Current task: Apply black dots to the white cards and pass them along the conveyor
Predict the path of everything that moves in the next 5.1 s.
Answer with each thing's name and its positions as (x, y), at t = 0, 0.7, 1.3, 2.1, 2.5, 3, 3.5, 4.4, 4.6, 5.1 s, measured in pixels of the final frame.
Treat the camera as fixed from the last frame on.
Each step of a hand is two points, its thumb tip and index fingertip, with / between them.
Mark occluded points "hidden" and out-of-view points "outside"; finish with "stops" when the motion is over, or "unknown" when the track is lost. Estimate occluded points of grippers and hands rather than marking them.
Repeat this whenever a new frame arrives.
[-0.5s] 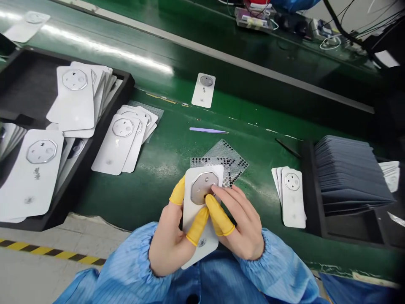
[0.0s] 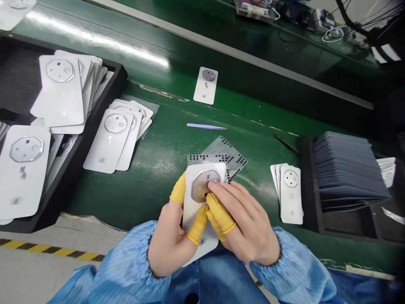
white card with octagonal camera ring: (202, 213) (202, 214) (203, 209) (199, 211) (199, 215) (193, 213) (166, 202) (185, 206) (153, 195) (196, 206)
left hand: (205, 213)/(194, 172) (216, 217)/(205, 170) (212, 219)/(197, 168) (201, 199)/(195, 164) (209, 210)/(198, 170) (198, 187)/(192, 168) (168, 184)/(168, 177) (186, 195)/(191, 189) (156, 187)/(135, 158) (201, 204)/(199, 176)
right hand: (224, 217)/(209, 206) (228, 210)/(213, 200) (232, 218)/(213, 203) (235, 214)/(212, 200) (228, 210)/(206, 196) (230, 188)/(228, 162) (212, 184)/(207, 178) (201, 183)/(196, 182) (205, 181)/(201, 177) (206, 205)/(194, 195)

